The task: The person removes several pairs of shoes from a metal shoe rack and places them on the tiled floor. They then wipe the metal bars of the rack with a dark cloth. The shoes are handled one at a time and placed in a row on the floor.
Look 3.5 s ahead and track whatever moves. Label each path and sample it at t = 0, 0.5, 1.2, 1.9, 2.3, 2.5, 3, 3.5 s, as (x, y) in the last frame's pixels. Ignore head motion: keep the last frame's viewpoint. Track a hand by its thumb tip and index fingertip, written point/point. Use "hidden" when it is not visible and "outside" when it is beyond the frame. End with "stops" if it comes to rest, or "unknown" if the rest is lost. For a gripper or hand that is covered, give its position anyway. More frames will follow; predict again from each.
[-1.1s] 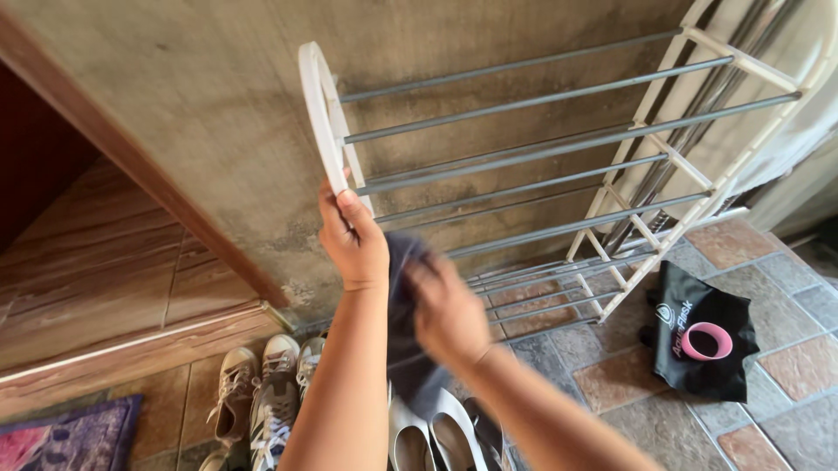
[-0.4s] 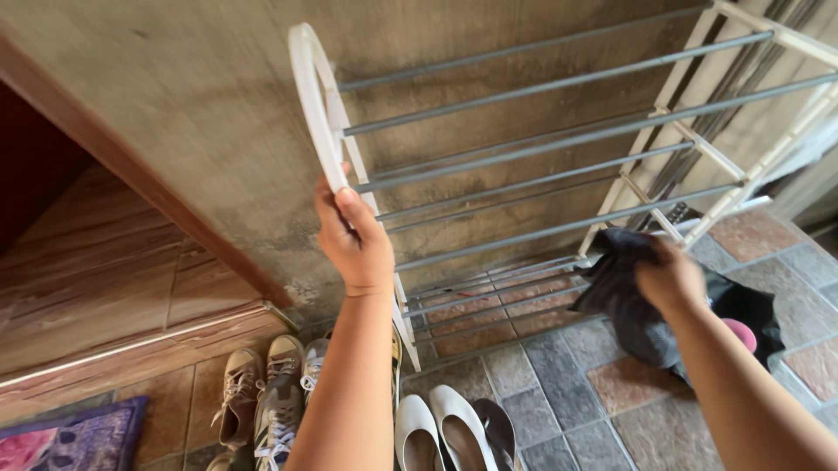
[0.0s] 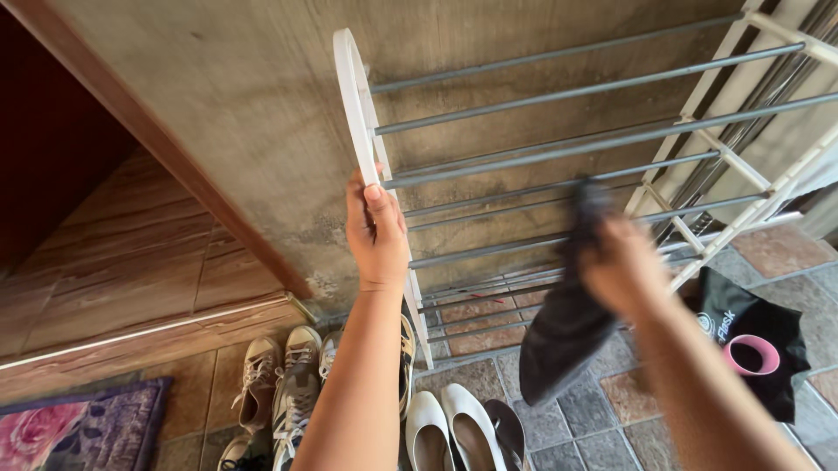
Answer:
dark cloth: (570, 301) (437, 266) (479, 296) (610, 240) (433, 312) (542, 295) (664, 313) (451, 338)
right hand: (589, 248)/(600, 229) (446, 182)/(447, 155) (507, 267)/(482, 247) (602, 251)/(599, 220) (459, 297)/(442, 250) (559, 280)/(549, 236) (668, 280)/(693, 239) (457, 327)/(459, 288)

